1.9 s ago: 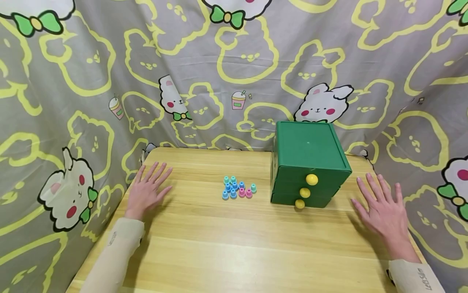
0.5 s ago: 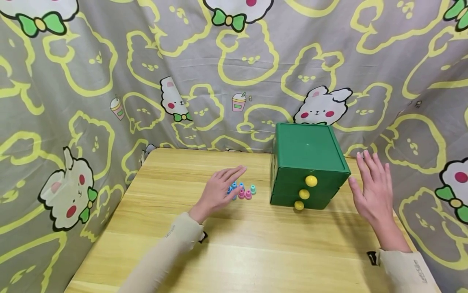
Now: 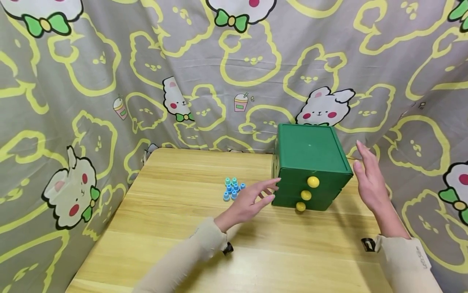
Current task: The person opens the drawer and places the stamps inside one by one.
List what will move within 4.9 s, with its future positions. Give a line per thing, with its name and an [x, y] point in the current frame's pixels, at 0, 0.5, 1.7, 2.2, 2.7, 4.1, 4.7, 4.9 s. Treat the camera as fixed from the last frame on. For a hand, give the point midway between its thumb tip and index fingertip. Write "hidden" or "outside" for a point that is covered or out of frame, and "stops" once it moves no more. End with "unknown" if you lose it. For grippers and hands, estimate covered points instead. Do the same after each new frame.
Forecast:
left hand: [278, 188] [299, 187] [315, 184] [318, 183] [318, 183] [319, 185] [319, 189] [320, 191]
right hand: [360, 152] [353, 145] [341, 148] stops

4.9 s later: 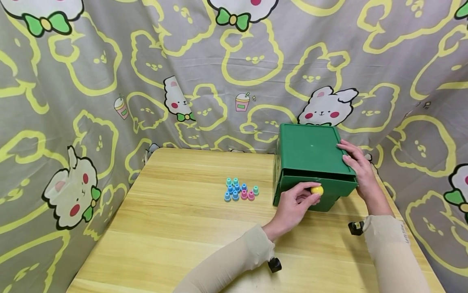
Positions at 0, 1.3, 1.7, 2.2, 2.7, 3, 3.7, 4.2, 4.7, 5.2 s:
green drawer with yellow knob: [318, 185] [319, 189] [319, 190] [319, 192] [320, 193] [320, 194] [321, 195] [321, 197] stops
left hand: [322, 192] [324, 202] [325, 204] [325, 208] [325, 211] [326, 213] [326, 216] [328, 219] [328, 222] [330, 226]

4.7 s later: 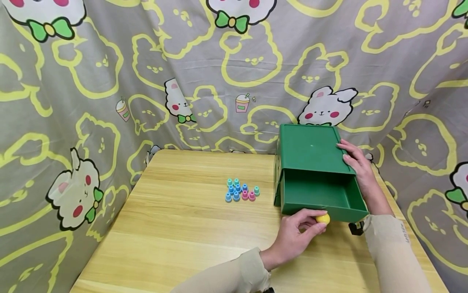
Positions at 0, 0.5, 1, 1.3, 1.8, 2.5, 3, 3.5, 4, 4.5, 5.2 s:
left hand: [328, 222] [330, 225] [329, 228] [329, 229] [316, 234] [277, 201] [259, 182] [245, 179] [233, 186] [231, 192] [231, 197]

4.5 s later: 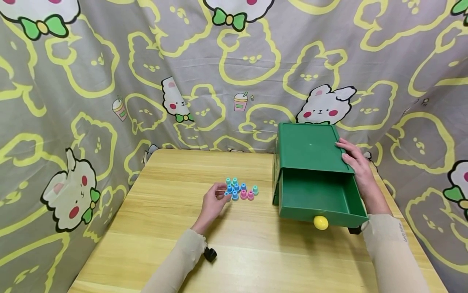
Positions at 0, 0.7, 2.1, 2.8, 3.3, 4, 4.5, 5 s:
small blue stamp: [227, 195] [227, 196] [229, 194] [236, 190] [241, 188] [254, 184] [268, 176] [290, 174]
left hand: [229, 192] [229, 197] [232, 196] [239, 190] [246, 189] [259, 184] [274, 176] [295, 174]

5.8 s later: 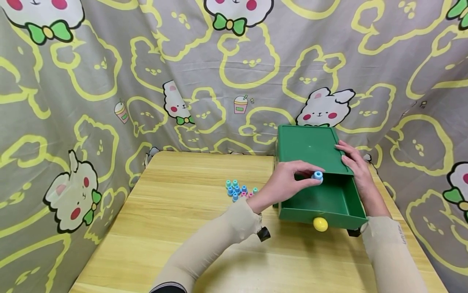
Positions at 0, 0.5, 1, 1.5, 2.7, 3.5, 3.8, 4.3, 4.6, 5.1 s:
small blue stamp: [317, 176] [329, 178] [337, 181] [338, 184] [336, 190] [335, 192] [335, 193] stops
left hand: [324, 177] [336, 180] [344, 183] [345, 186] [343, 193] [342, 195] [342, 196] stops

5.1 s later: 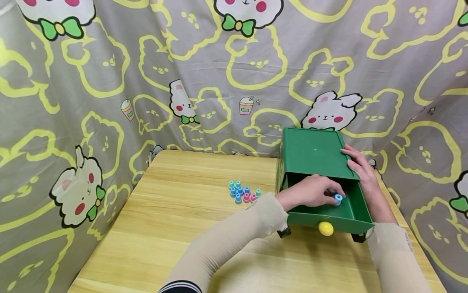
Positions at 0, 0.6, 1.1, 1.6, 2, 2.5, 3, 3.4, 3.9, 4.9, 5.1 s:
left hand: [345, 203] [346, 202] [349, 200] [342, 192] [315, 176] [278, 165] [250, 178] [242, 189] [242, 195] [243, 200] [243, 200]

